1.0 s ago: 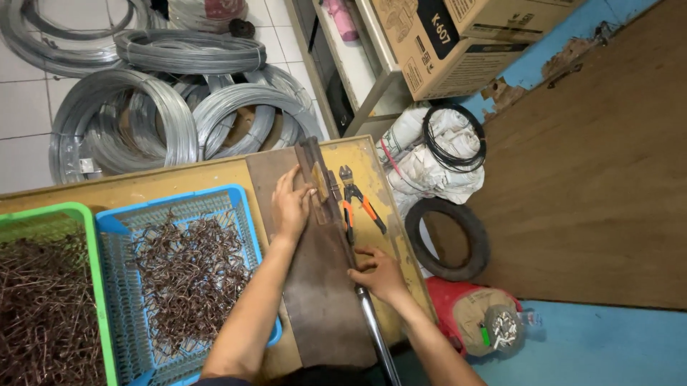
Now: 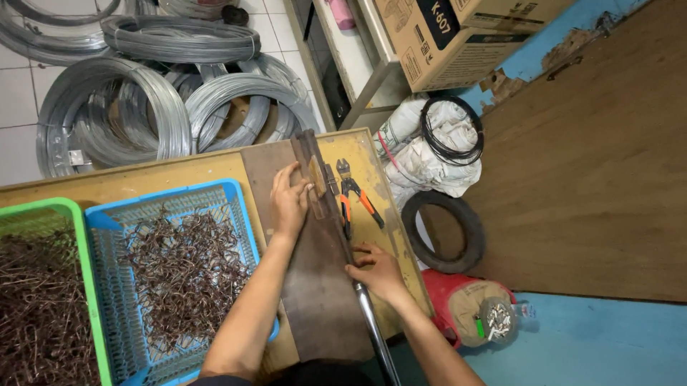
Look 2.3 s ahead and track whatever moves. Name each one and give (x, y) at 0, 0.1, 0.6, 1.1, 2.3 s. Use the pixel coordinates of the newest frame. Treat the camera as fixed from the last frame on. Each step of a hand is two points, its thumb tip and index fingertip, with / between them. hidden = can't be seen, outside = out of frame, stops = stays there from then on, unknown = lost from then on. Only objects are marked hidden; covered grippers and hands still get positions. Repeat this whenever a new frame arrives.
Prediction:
right hand: (344, 271)/(353, 270) (344, 272)/(353, 270) (345, 268)/(355, 269) (356, 252)/(345, 294) (351, 251)/(352, 290)

